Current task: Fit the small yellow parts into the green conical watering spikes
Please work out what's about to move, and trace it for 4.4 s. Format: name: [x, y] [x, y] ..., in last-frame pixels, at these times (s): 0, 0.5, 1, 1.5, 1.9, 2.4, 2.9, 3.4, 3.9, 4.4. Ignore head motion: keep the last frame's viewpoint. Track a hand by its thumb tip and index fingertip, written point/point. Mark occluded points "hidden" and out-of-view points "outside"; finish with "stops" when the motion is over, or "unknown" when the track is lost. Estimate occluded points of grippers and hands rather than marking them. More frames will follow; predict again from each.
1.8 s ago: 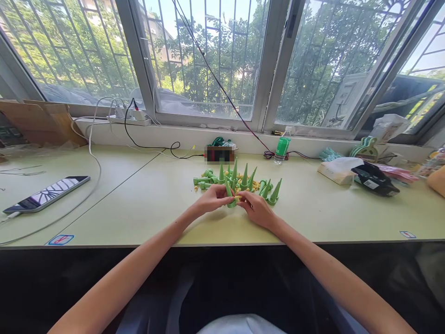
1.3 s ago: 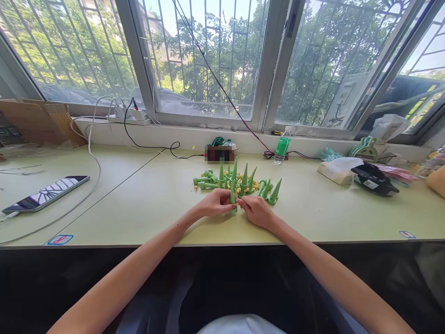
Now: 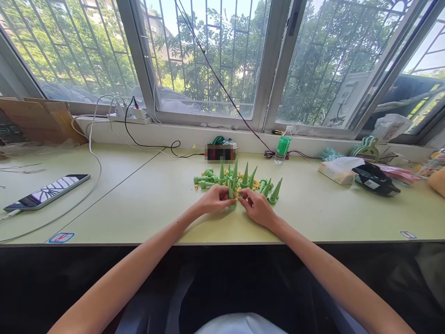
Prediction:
right hand: [240, 199]/[238, 195] [238, 202]/[237, 201] [238, 201]/[238, 205] [239, 202]/[239, 206] [241, 201]/[243, 209] [239, 201]/[243, 208] [238, 201]/[237, 200] [239, 201]/[237, 195] [240, 201]/[237, 197] [240, 202]/[240, 205]

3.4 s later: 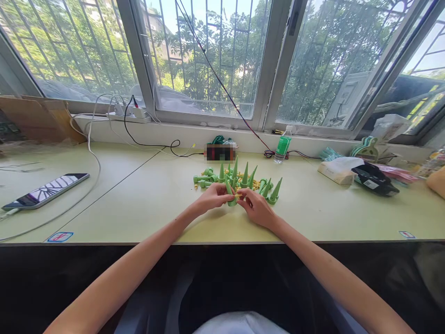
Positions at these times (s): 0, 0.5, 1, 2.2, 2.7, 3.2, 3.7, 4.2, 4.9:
left hand: [237, 197]/[235, 198] [238, 197]/[234, 199] [237, 205]/[232, 205] [235, 207]/[230, 207] [238, 202]/[233, 203] [237, 204]/[230, 205] [238, 204]/[233, 206] [237, 195]/[233, 199] [235, 190]/[227, 197]
right hand: [239, 201]/[236, 195] [240, 201]/[237, 197] [240, 201]/[239, 204] [240, 200]/[238, 200] [239, 202]/[236, 197] [240, 202]/[236, 200] [240, 201]/[242, 209] [241, 198]/[239, 199] [243, 199]/[237, 195]

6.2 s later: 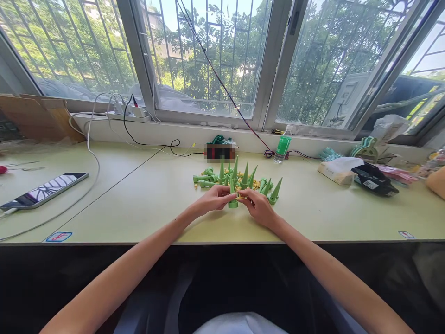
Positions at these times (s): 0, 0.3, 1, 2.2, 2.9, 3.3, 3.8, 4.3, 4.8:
left hand: [238, 196]/[228, 201] [239, 199]/[227, 202] [240, 200]/[232, 205] [237, 194]/[228, 200] [240, 208]/[236, 210] [240, 200]/[234, 204] [239, 200]/[235, 203] [238, 203]/[230, 205] [239, 203]/[229, 206]
right hand: [240, 199]/[237, 195] [240, 200]/[236, 198] [241, 199]/[244, 207] [243, 201]/[238, 196] [241, 201]/[246, 211] [240, 200]/[238, 198] [240, 201]/[236, 198] [240, 202]/[238, 205] [242, 201]/[244, 209]

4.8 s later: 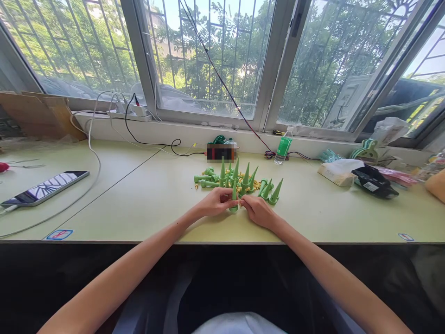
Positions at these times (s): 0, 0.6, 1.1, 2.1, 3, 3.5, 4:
left hand: [240, 203]/[229, 206] [236, 192]/[233, 198] [240, 199]/[231, 202] [242, 205]/[239, 207] [240, 198]/[236, 202] [240, 199]/[234, 204] [240, 203]/[233, 206]
right hand: [242, 201]/[245, 209] [242, 200]/[238, 194] [242, 201]/[238, 201] [242, 200]/[245, 208] [242, 198]/[239, 193] [242, 200]/[237, 197] [242, 200]/[242, 206]

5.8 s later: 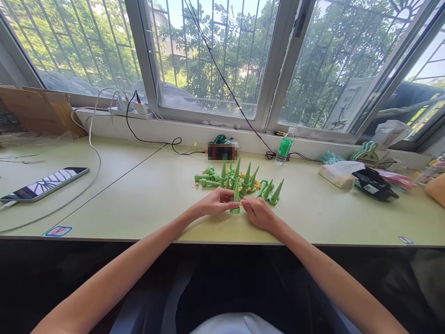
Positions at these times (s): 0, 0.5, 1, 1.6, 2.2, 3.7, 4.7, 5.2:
left hand: [241, 206]/[230, 209] [241, 206]/[234, 209] [240, 199]/[232, 203] [240, 204]/[232, 206] [240, 197]/[237, 201] [241, 197]/[235, 202] [241, 203]/[233, 206] [241, 197]/[237, 201]
right hand: [243, 201]/[247, 212] [242, 200]/[246, 210] [242, 200]/[238, 195] [242, 201]/[241, 207] [241, 201]/[239, 200] [241, 200]/[240, 194] [243, 201]/[242, 206] [242, 199]/[241, 202]

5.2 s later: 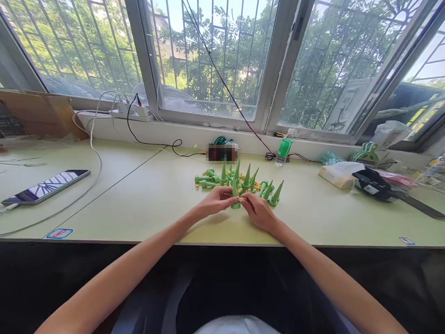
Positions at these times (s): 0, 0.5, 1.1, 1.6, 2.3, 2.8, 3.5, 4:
left hand: [241, 199]/[237, 203] [239, 198]/[238, 202] [244, 209]/[237, 212] [243, 203]/[237, 207] [240, 202]/[230, 207] [242, 206]/[240, 208] [243, 204]/[237, 207] [239, 197]/[230, 203]
right hand: [242, 201]/[241, 204] [244, 203]/[240, 200] [247, 200]/[251, 213] [243, 199]/[247, 207] [243, 204]/[242, 206] [244, 204]/[249, 213] [243, 201]/[248, 211] [242, 205]/[241, 204]

